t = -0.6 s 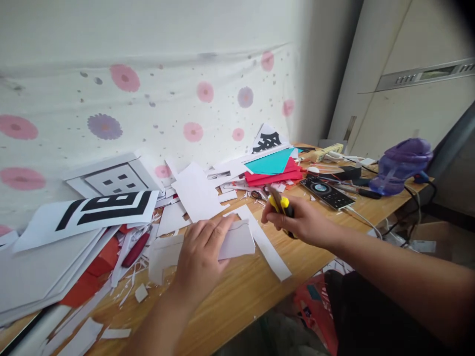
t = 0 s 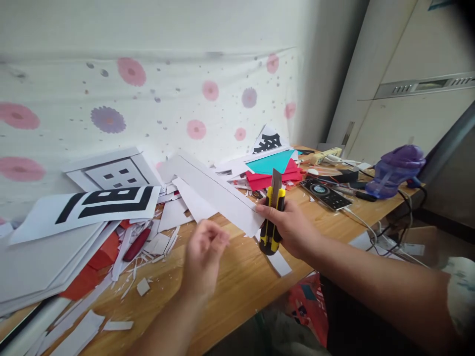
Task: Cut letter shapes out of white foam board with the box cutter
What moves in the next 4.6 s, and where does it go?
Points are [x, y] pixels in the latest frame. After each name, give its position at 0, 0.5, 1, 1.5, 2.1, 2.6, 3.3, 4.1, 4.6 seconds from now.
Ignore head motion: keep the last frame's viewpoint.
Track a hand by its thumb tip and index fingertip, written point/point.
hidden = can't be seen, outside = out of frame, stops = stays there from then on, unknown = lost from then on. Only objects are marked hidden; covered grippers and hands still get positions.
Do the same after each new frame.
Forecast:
yellow and black box cutter: [272, 215] [269, 234] [262, 235] [262, 237] [266, 236] [264, 232] [269, 225] [265, 241] [267, 244]
long white foam board piece with drawn outline: [217, 193] [203, 221] [210, 230] [218, 233] [209, 230] [209, 231] [216, 206] stops
left hand: [226, 231]/[225, 233] [243, 233]/[242, 235] [245, 241]/[248, 259] [244, 245]/[251, 269] [245, 251]/[250, 276] [247, 251]/[248, 275] [250, 238]/[252, 241] [247, 241]/[245, 246] [251, 248]/[252, 252]
right hand: [255, 207]/[258, 208] [267, 237]/[265, 235] [259, 236]/[258, 235] [258, 235]/[256, 233] [261, 235]/[260, 234] [260, 231]/[261, 230] [249, 227]/[256, 235] [261, 241]/[259, 240] [260, 244]/[262, 243]

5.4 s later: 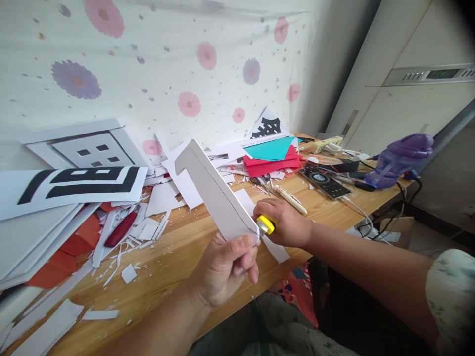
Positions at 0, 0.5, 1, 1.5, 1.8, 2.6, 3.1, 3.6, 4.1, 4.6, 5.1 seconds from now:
yellow and black box cutter: [265, 224] [262, 222] [257, 218] [267, 199] [270, 207] [260, 238] [261, 238] [261, 233] [253, 231] [274, 213] [267, 228]
long white foam board piece with drawn outline: [219, 195] [216, 195] [208, 200] [221, 193] [215, 182] [221, 185] [228, 192] [225, 194] [211, 189] [221, 184] [227, 190]
left hand: [255, 239]/[248, 258] [253, 237]/[257, 244] [251, 231]/[253, 239] [261, 246]/[262, 253] [258, 235]/[257, 241] [232, 213]/[240, 227] [232, 218]/[245, 238] [233, 221]/[246, 241] [227, 217]/[238, 237] [232, 215]/[242, 230] [231, 215]/[242, 236]
right hand: [260, 226]/[258, 224] [257, 221]/[256, 220] [256, 220]/[252, 216] [252, 212]/[259, 213] [250, 217]/[259, 221] [253, 242]/[253, 240] [255, 239]/[256, 237] [252, 230]/[251, 230] [244, 241]/[244, 243] [262, 233]/[264, 229] [256, 241]/[259, 235]

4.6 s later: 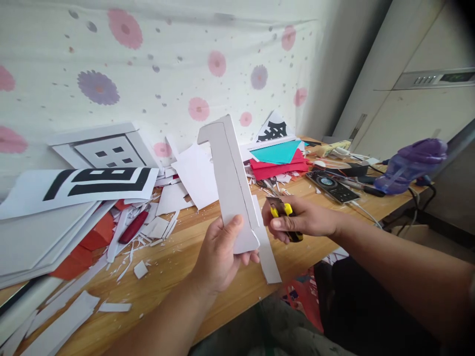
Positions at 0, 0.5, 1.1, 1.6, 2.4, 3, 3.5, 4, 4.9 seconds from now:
yellow and black box cutter: [283, 215] [275, 229] [271, 237] [278, 226] [275, 233] [276, 237] [273, 235] stops
long white foam board piece with drawn outline: [232, 185] [237, 191] [244, 196] [239, 192] [245, 196] [246, 196] [233, 193] [236, 195] [239, 198]
left hand: [242, 215]/[252, 230] [241, 215]/[252, 236] [242, 218]/[250, 246] [240, 218]/[243, 249] [244, 220]/[255, 248] [244, 223]/[257, 249] [239, 218]/[250, 241] [243, 221]/[257, 239] [247, 225]/[257, 253]
right hand: [271, 233]/[273, 229] [265, 241]/[268, 235] [260, 246]/[262, 240] [266, 235]/[268, 229] [262, 242]/[260, 237] [263, 247]/[262, 239] [264, 237]/[264, 237] [263, 235]/[259, 234] [263, 233]/[262, 233]

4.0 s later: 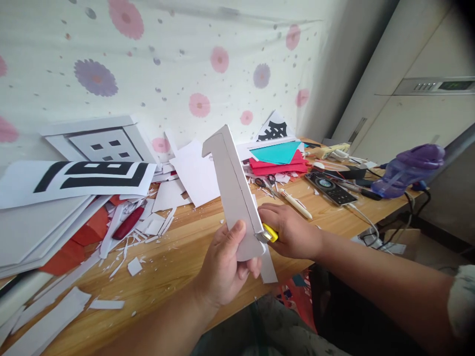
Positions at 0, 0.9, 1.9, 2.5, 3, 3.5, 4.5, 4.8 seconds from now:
yellow and black box cutter: [269, 233] [271, 235] [267, 231] [263, 232] [277, 205] [279, 210] [264, 242] [263, 241]
long white foam board piece with drawn outline: [235, 194] [238, 196] [236, 199] [231, 192] [235, 193] [225, 184] [229, 198] [231, 200]
left hand: [242, 220]/[256, 239] [246, 224]/[255, 252] [244, 222]/[254, 243] [242, 220]/[254, 236] [243, 222]/[252, 252] [249, 221]/[255, 229] [238, 217]/[248, 223] [237, 218]/[247, 218]
right hand: [261, 234]/[257, 234] [261, 232]/[260, 232] [259, 230]/[260, 231] [257, 233]/[255, 230] [262, 209]/[270, 212] [259, 215]/[264, 222] [252, 242]/[258, 243] [253, 239]/[256, 239]

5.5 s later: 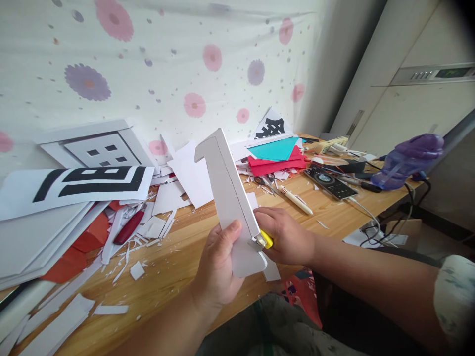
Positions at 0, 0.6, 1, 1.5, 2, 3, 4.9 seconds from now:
yellow and black box cutter: [265, 239] [265, 241] [265, 241] [263, 238] [262, 237] [259, 231] [257, 219]
long white foam board piece with drawn outline: [231, 203] [234, 206] [231, 206] [231, 207] [228, 206] [218, 207] [238, 260]
left hand: [240, 220]/[247, 223] [240, 222]/[251, 228] [240, 224]/[250, 229] [240, 224]/[251, 227] [242, 223]/[252, 226] [236, 218]/[245, 224] [221, 284]/[231, 262]
right hand: [253, 240]/[255, 238] [253, 238]/[253, 236] [251, 237]/[252, 236] [244, 235]/[250, 234] [241, 234]/[248, 231] [241, 237]/[251, 236] [258, 225]/[252, 216]

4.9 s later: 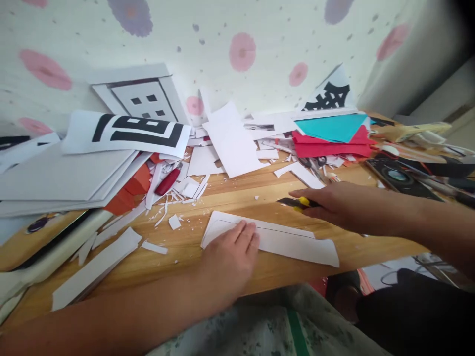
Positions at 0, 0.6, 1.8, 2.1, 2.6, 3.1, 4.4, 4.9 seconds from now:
yellow and black box cutter: [301, 203] [234, 223] [224, 224] [231, 224] [247, 227] [266, 228] [308, 235] [316, 237]
long white foam board piece with drawn outline: [269, 238] [259, 241] [262, 242] [261, 241] [258, 239] [256, 237] stops
left hand: [250, 255]/[260, 238] [248, 278]/[250, 246] [248, 277]/[258, 253] [247, 275]/[258, 252] [247, 270]/[257, 249] [244, 268]/[256, 249] [234, 265]/[256, 250] [233, 265]/[256, 250]
right hand: [302, 210]/[293, 198] [246, 224]/[222, 216] [247, 230]/[225, 225] [254, 229]/[232, 224] [277, 230]/[251, 228] [302, 234]/[267, 229] [363, 239]/[308, 235] [373, 241]/[317, 236]

